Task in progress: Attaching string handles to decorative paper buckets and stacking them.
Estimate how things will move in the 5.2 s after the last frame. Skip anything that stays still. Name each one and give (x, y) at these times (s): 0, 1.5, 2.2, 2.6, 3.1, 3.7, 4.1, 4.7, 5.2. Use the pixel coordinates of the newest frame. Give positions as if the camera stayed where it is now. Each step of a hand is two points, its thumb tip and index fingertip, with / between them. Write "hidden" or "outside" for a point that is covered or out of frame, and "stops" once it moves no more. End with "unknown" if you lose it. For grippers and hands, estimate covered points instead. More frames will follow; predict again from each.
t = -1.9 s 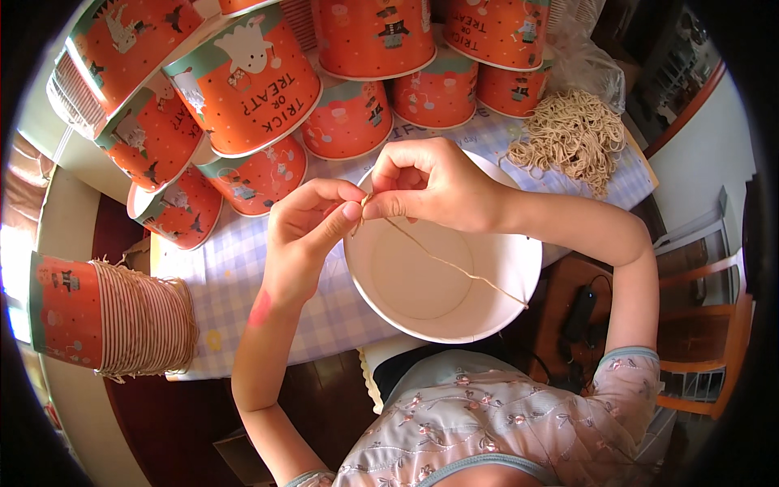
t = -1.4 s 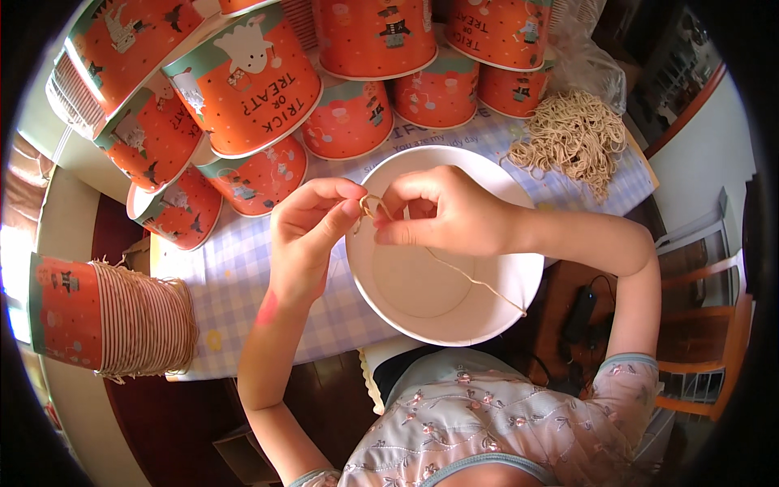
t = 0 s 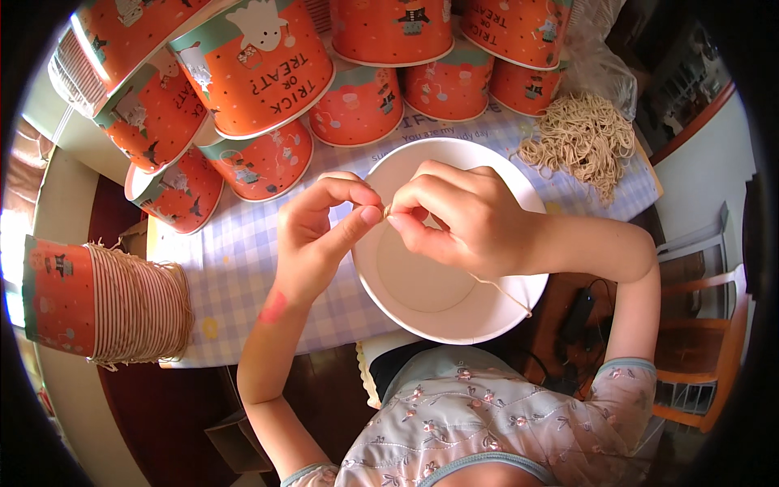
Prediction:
piece of tan twine: (475, 276) (445, 257) (445, 254) (447, 251) (439, 260) (428, 261) stops
left hand: (375, 212)/(372, 201) (371, 217)/(361, 207) (361, 206)/(365, 195) (363, 215)/(364, 195) (358, 219)/(359, 200) (359, 214)/(342, 187) (355, 211)/(331, 189) (358, 219)/(355, 208) (357, 219)/(346, 217)
right hand: (403, 218)/(414, 215) (388, 229)/(396, 223) (378, 220)/(383, 211) (383, 216)/(386, 205) (378, 226)/(377, 215) (369, 215)/(371, 218) (368, 213)/(369, 217) (364, 204)/(367, 210) (358, 207)/(365, 213)

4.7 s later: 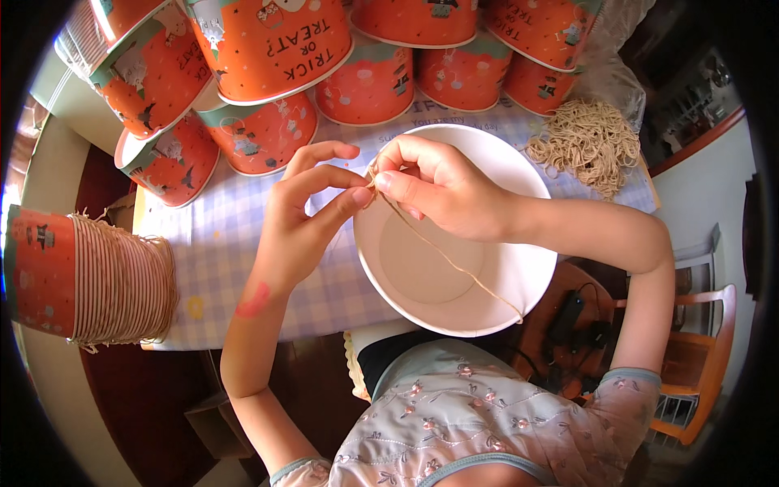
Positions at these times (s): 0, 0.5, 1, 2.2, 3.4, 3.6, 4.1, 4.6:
piece of tan twine: (441, 252) (439, 253) (449, 252) (453, 254) (442, 262) (455, 263) (457, 251) (468, 240)
left hand: (371, 198)/(368, 186) (369, 198)/(357, 196) (357, 191)/(345, 186) (348, 214)/(349, 201) (366, 211)/(362, 195) (360, 210)/(356, 198) (352, 203)/(346, 194) (347, 214)/(340, 209)
right hand: (381, 182)/(381, 189) (373, 185)/(379, 192) (374, 192)/(384, 189) (390, 195)/(397, 191) (384, 211)/(388, 202) (383, 218)/(382, 182) (388, 212)/(382, 201) (404, 194)/(409, 202)

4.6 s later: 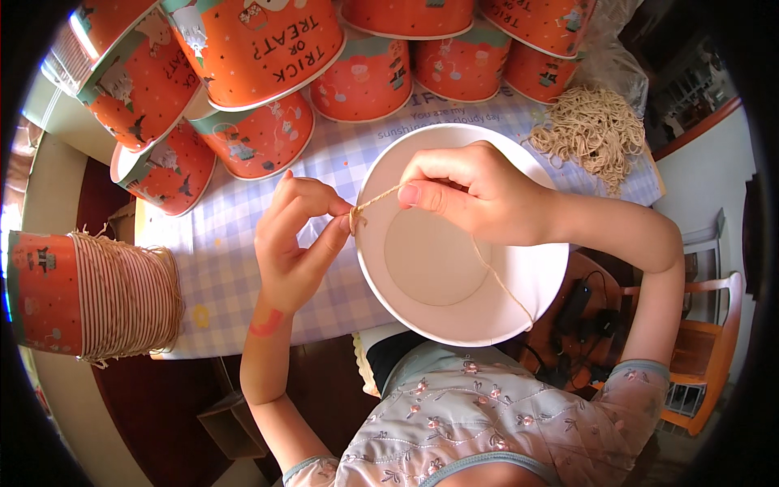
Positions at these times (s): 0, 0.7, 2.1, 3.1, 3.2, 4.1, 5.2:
orange paper bucket with white interior: (454, 241) (455, 241) (457, 230) (450, 225) (450, 226) (453, 234) (455, 233)
piece of tan twine: (473, 242) (489, 232) (418, 238) (452, 235) (453, 229) (449, 210) (442, 214)
left hand: (347, 219)/(340, 214) (333, 240)/(331, 235) (340, 231)/(363, 212) (337, 165)/(353, 162) (334, 170)/(349, 163) (340, 178)/(343, 168) (343, 168)/(334, 146)
right hand: (406, 198)/(411, 205) (423, 193)/(429, 208) (413, 288)/(428, 306) (402, 146)/(389, 133) (396, 143)/(376, 140) (371, 171)/(362, 162) (365, 154)/(363, 154)

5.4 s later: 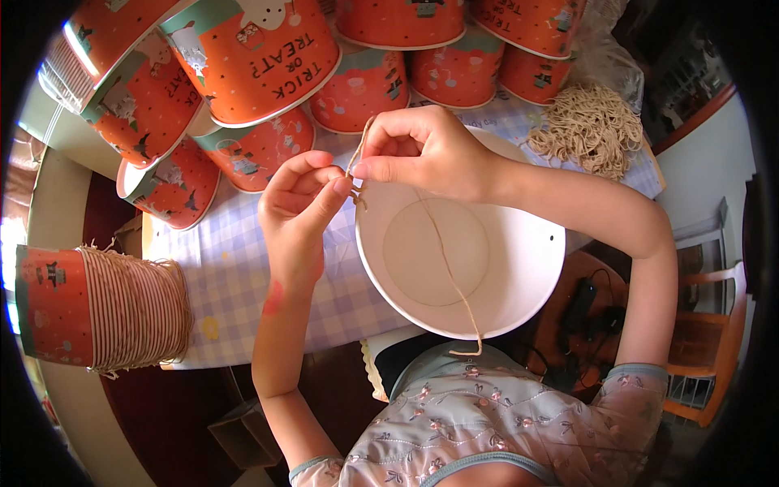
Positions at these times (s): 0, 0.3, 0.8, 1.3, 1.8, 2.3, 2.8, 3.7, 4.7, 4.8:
piece of tan twine: (435, 225) (421, 234) (420, 239) (401, 259) (400, 261) (410, 256) stops
left hand: (340, 179)/(326, 153) (340, 181)/(327, 158) (343, 185)/(327, 167) (337, 191)/(329, 183) (322, 198)/(323, 189) (361, 189)/(362, 172) (360, 182)/(360, 178) (352, 206)/(347, 201) (356, 192)/(362, 177) (357, 192)/(364, 175)
right hand: (367, 171)/(365, 170) (365, 188)/(362, 185) (363, 198)/(363, 188) (361, 198)/(355, 195) (370, 191)/(368, 186) (374, 176)/(367, 172) (378, 173)/(374, 172) (370, 189)/(380, 183) (372, 184)/(380, 177) (372, 183)/(380, 176)

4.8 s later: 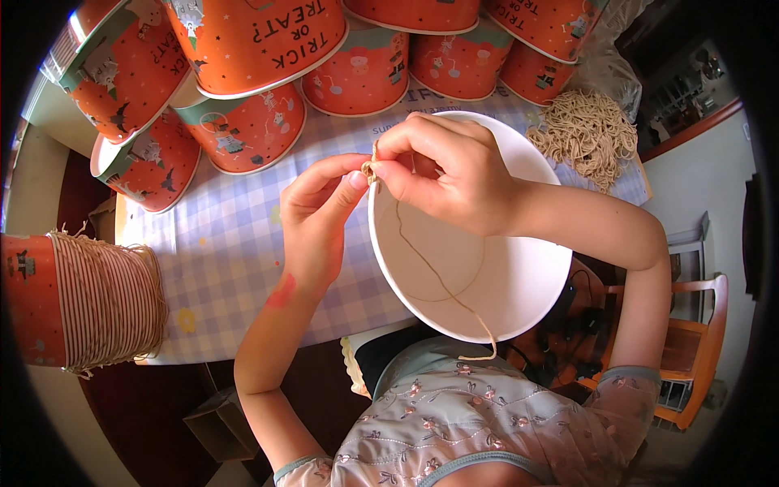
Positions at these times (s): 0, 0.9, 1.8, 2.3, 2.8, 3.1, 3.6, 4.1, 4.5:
piece of tan twine: (419, 254) (425, 254) (421, 261) (415, 261) (409, 261) (412, 262) (423, 257) (410, 261) (434, 259)
left hand: (359, 178)/(368, 160) (370, 169)/(372, 158) (358, 183)/(354, 185) (349, 174)/(356, 158) (363, 174)/(373, 160) (363, 172)/(367, 165) (362, 174)/(369, 169) (353, 181)/(359, 178) (351, 186)/(356, 186)
right hand: (380, 169)/(390, 162) (402, 160)/(404, 154) (384, 179)/(400, 174) (386, 174)/(398, 169) (386, 172)/(395, 167) (390, 165)/(391, 157) (421, 164)/(411, 138) (406, 173)/(392, 162) (417, 167)/(424, 161)

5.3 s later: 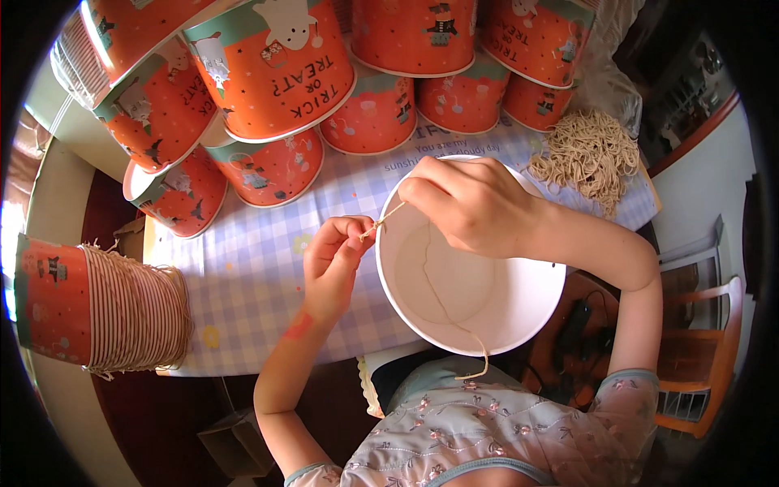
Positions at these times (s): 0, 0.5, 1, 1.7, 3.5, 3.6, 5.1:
orange paper bucket with white interior: (463, 261) (462, 260) (462, 262) (464, 263) (535, 266) (536, 267) (428, 242)
piece of tan twine: (426, 275) (415, 273) (431, 278) (429, 277) (504, 176) (503, 176) (394, 274)
left hand: (357, 241)/(361, 240) (354, 230)/(347, 194) (368, 225)/(366, 231) (361, 246)/(358, 256) (440, 294)/(480, 284) (451, 293)/(493, 284) (446, 387)/(472, 382)
right hand: (438, 204)/(422, 196) (432, 207)/(413, 196) (434, 212)/(430, 202) (449, 209)/(440, 201) (563, 99)/(541, 132) (559, 97)/(541, 129) (516, 236)/(515, 227)

